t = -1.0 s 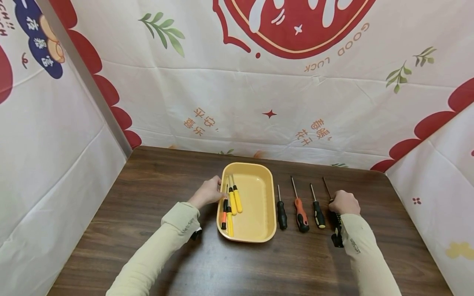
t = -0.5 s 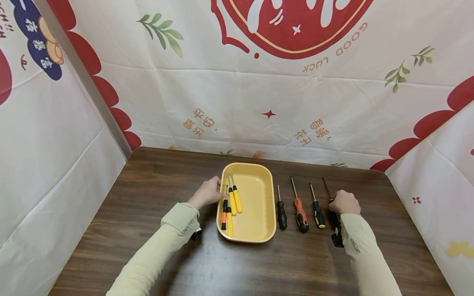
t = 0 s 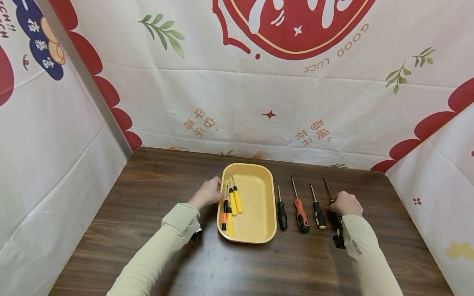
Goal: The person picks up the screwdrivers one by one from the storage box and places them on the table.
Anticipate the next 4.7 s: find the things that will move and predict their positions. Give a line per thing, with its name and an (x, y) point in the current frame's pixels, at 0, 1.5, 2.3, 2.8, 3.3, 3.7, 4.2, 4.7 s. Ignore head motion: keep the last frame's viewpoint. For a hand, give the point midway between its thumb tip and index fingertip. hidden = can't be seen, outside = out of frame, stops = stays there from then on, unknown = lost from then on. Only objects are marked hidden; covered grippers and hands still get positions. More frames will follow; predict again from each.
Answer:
left hand: (232, 192) (232, 192) (232, 192) (232, 191) (232, 191) (232, 191) (239, 182) (248, 190)
right hand: (342, 207) (282, 201) stops

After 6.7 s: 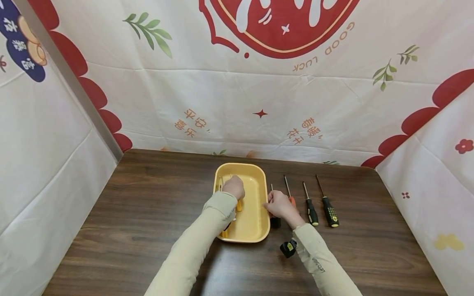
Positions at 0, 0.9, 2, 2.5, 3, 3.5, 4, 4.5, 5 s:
yellow screwdriver with black collar: (240, 203) (240, 203) (242, 196) (238, 188) (233, 183) (217, 182) (203, 183) (197, 187) (198, 192)
left hand: (245, 186) (247, 193) (252, 184) (250, 181) (244, 176) (227, 176) (213, 178) (207, 182) (208, 187)

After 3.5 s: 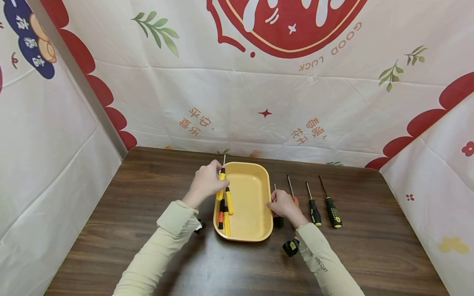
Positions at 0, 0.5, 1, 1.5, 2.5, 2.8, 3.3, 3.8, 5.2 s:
yellow screwdriver with black collar: (221, 180) (207, 182) (202, 185) (202, 190) (201, 194) stops
left hand: (231, 175) (217, 177) (211, 180) (211, 186) (211, 190) (211, 191) stops

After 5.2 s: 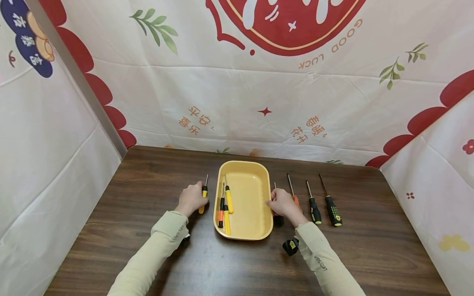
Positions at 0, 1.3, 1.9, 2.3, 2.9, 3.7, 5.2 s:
left hand: (213, 193) (212, 195) (212, 195) (212, 195) (213, 186) (226, 176) (243, 181)

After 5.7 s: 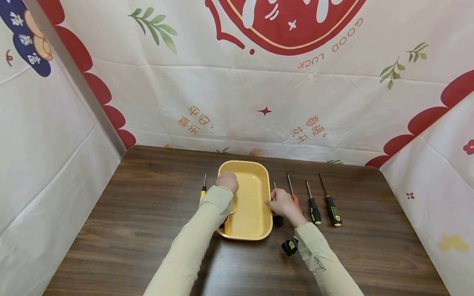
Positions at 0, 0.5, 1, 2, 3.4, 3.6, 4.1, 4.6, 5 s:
yellow screwdriver with black collar: hidden hidden hidden hidden (240, 199) (239, 197) (236, 194) (229, 189) (220, 185)
left hand: (241, 182) (242, 183) (242, 186) (243, 192) (246, 190) (245, 189) (242, 187) (235, 184) (226, 179)

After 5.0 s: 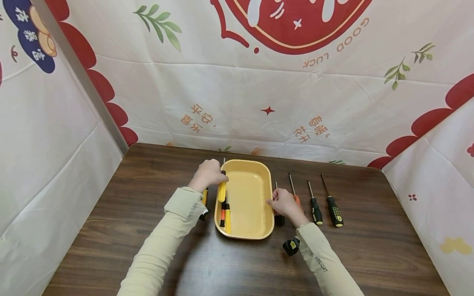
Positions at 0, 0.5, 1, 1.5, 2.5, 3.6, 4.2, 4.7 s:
yellow screwdriver with black collar: (222, 184) (208, 183) (199, 183) (193, 186) (192, 190) stops
left hand: (229, 178) (215, 179) (207, 180) (201, 182) (200, 188) stops

